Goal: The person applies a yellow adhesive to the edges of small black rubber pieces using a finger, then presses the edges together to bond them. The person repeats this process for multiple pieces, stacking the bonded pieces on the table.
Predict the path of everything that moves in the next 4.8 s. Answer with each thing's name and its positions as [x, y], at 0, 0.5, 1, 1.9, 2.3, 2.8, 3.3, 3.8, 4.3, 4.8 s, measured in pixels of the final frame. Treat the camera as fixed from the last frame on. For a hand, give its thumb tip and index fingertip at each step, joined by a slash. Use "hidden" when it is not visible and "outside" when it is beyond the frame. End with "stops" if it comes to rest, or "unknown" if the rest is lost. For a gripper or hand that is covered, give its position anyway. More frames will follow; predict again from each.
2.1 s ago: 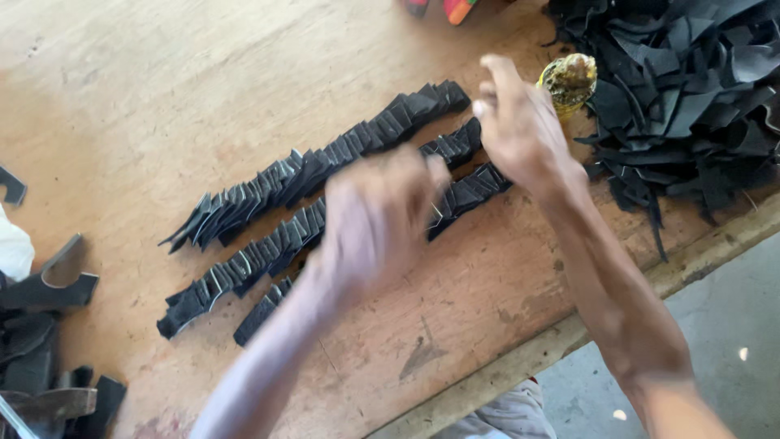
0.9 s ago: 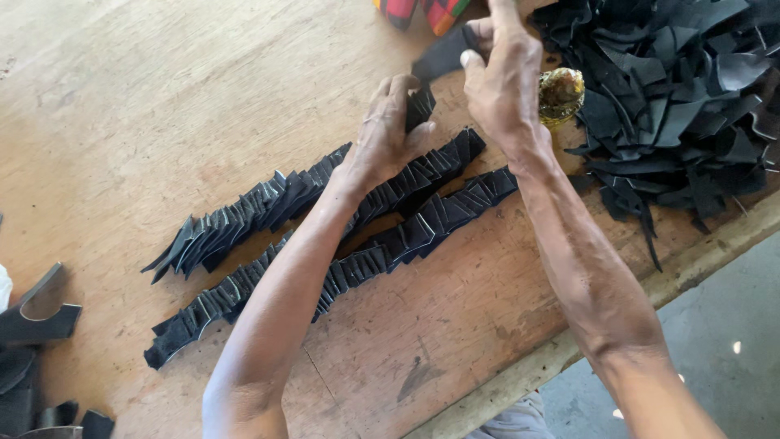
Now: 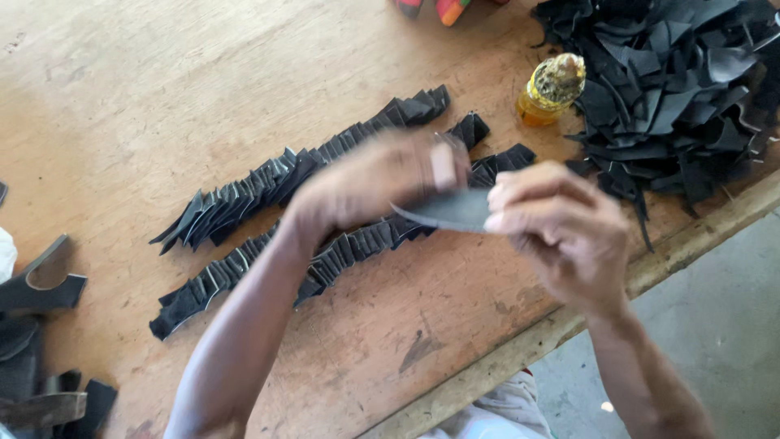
curved black rubber piece: [446, 210] [413, 280] [423, 286] [385, 320] [389, 323] [390, 350] [403, 360] [409, 359] [410, 361] [413, 365]
rectangular black rubber piece: hidden hidden hidden [460, 272] [449, 279] [452, 298] [448, 287] [456, 288] [456, 290] [457, 296]
left hand: [444, 158]/[458, 152] [404, 287]/[408, 267] [416, 291]/[408, 285] [400, 304]/[408, 281] [406, 310]/[416, 289] [405, 334]/[411, 312] [415, 333]/[421, 315] [419, 330]/[426, 316] [419, 331]/[426, 315] [424, 335]/[431, 319]
right hand: [497, 220]/[497, 219] [447, 282]/[436, 239] [441, 294]/[431, 261] [458, 279]/[462, 264] [451, 277]/[447, 248] [440, 308]/[439, 268] [439, 298]/[438, 267] [441, 301]/[446, 284] [439, 304]/[445, 288] [439, 310]/[446, 294]

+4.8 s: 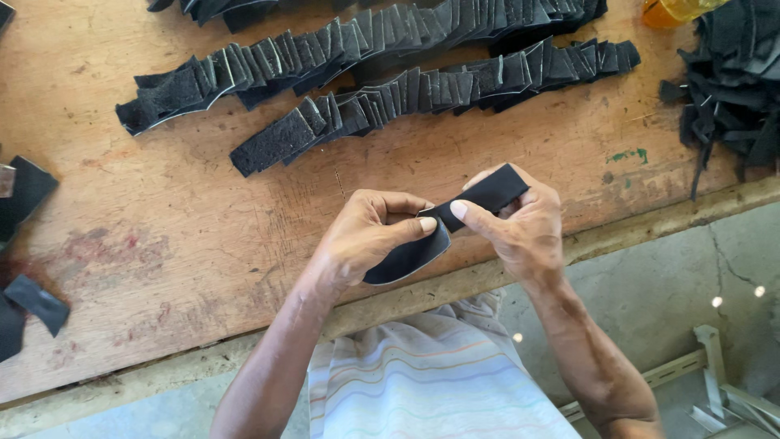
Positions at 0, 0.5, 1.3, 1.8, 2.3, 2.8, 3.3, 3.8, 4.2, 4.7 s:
curved black rubber piece: [408, 255] [424, 267] [424, 264] [430, 260] [430, 259] [473, 224] [489, 233] stops
rectangular black rubber piece: [480, 198] [510, 209] [505, 219] [505, 205] [503, 206] [421, 149] [406, 182] [404, 181] [399, 190] [400, 194]
left hand: [431, 228]/[438, 216] [446, 245]/[460, 231] [447, 239]/[459, 226] [452, 242]/[460, 230] [452, 234]/[459, 225] [449, 208]/[448, 191] [430, 202]/[433, 184] [432, 200]/[430, 179] [429, 202]/[425, 185] [432, 206]/[429, 189]
right hand: [458, 207]/[468, 193] [481, 224]/[478, 208] [473, 229]/[472, 213] [480, 220]/[475, 217] [475, 217]/[472, 213] [457, 227]/[459, 186] [472, 205]/[459, 210] [465, 209]/[458, 215] [464, 210]/[456, 209] [464, 208]/[455, 209]

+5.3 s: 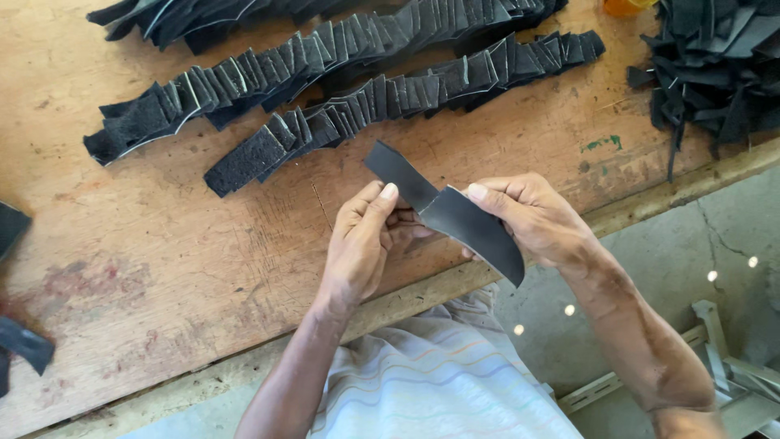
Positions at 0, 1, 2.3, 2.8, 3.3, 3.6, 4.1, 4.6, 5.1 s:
curved black rubber piece: [478, 233] [403, 264] [407, 259] [404, 266] [408, 247] [400, 243] [278, 246] [279, 255] [279, 255]
rectangular black rubber piece: [401, 174] [458, 186] [470, 189] [465, 201] [452, 201] [437, 184] [365, 225] [376, 216] [376, 216]
left hand: [390, 185]/[420, 192] [419, 232]/[434, 218] [431, 237]/[439, 232] [428, 233]/[428, 228] [428, 225]/[419, 214] [405, 211]/[401, 207] [341, 235]/[330, 196] outside outside
right hand: [473, 191]/[455, 216] [479, 202]/[480, 181] [445, 211]/[441, 201] [434, 219]/[431, 206] [430, 241]/[428, 219] [420, 233]/[419, 210] [419, 238]/[411, 219] outside unknown

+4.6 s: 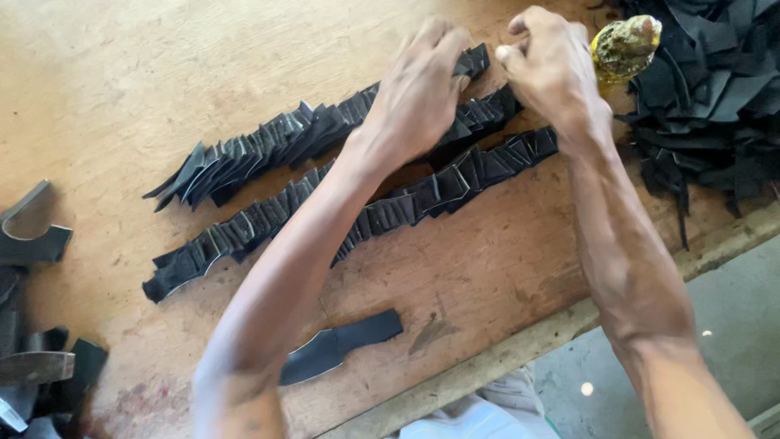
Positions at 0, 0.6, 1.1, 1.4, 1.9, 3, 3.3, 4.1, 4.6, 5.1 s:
black rubber strip with slanted end: hidden [471, 52] [434, 170] [409, 249] [402, 329] [465, 240] [445, 308] [472, 318] [474, 296] [471, 300]
tapered black rubber piece: hidden hidden hidden hidden hidden [427, 348] [443, 382] [393, 319] [410, 338] [420, 340]
left hand: [466, 70]/[469, 31] [486, 49]/[481, 15] [454, 31]/[458, 22] [419, 271]/[450, 249] [419, 309]/[417, 309] [432, 348]/[423, 326] [442, 385]/[435, 378] [404, 336]/[383, 301] [423, 343]/[423, 318] [433, 345]/[439, 321]

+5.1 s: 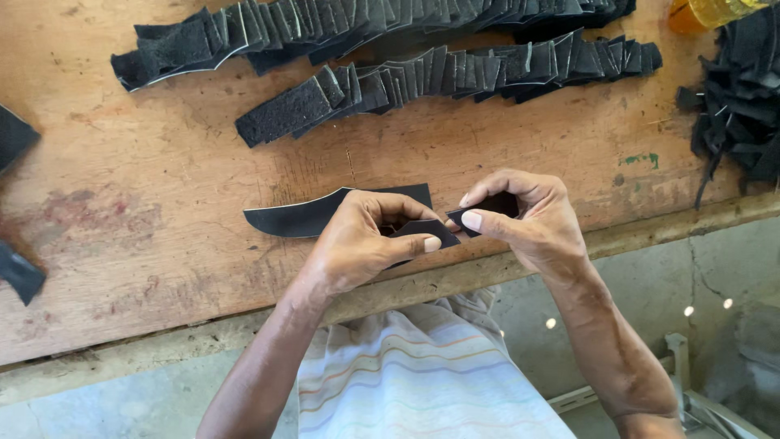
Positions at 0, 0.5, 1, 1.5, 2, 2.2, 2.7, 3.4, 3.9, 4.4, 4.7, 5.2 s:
black rubber strip with slanted end: [485, 211] [486, 215] [485, 216] [482, 217] [477, 209] [478, 214] [436, 161] [428, 164] [403, 184] stops
tapered black rubber piece: [420, 238] [425, 241] [425, 241] [421, 244] [414, 247] [415, 250] [457, 225] [466, 239] [470, 226] stops
left hand: [436, 245]/[445, 225] [441, 240]/[443, 226] [440, 240]/[442, 226] [437, 240]/[441, 228] [432, 236]/[439, 224] [435, 236]/[442, 225] [419, 198]/[437, 192] [440, 210]/[413, 167] [422, 192]/[418, 180] [433, 204]/[409, 154] [428, 192]/[411, 155] [427, 194]/[413, 156]
right hand: [471, 218]/[469, 204] [469, 224]/[467, 208] [467, 226]/[465, 209] [463, 220]/[459, 209] [462, 214]/[456, 203] [458, 217]/[452, 207] [460, 216]/[455, 192] [455, 214]/[447, 208] [454, 211]/[446, 201] [454, 207]/[454, 194] stops

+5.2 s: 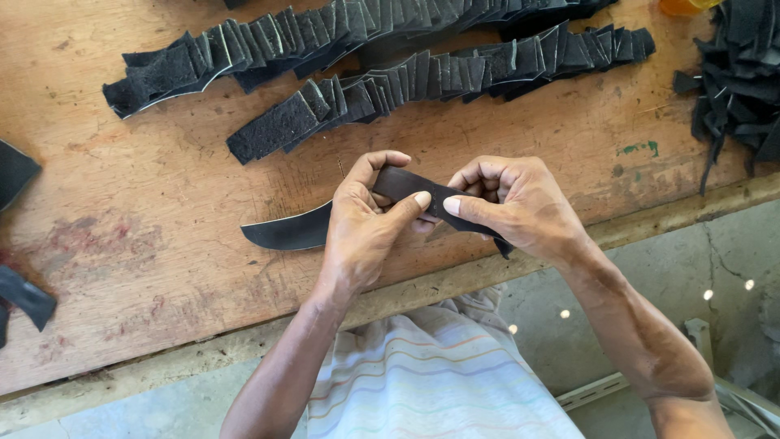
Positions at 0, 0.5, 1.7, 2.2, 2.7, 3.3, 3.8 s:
black rubber strip with slanted end: [405, 187] [401, 186] [405, 191] [399, 195] [407, 179] [474, 228] [394, 193]
tapered black rubber piece: [472, 219] [469, 219] [463, 237] [446, 239] [448, 239] [407, 257] [318, 222]
left hand: [424, 196]/[408, 159] [422, 193]/[406, 159] [429, 207]/[410, 158] [420, 210]/[401, 155] [428, 205]/[412, 161] [410, 269]/[409, 222] [316, 232]/[290, 199]
right hand: [450, 204]/[451, 194] [450, 204]/[450, 192] [447, 213]/[446, 211] [435, 209]/[432, 208] [440, 211]/[439, 209] [488, 234]/[491, 203] [410, 194]/[419, 171]

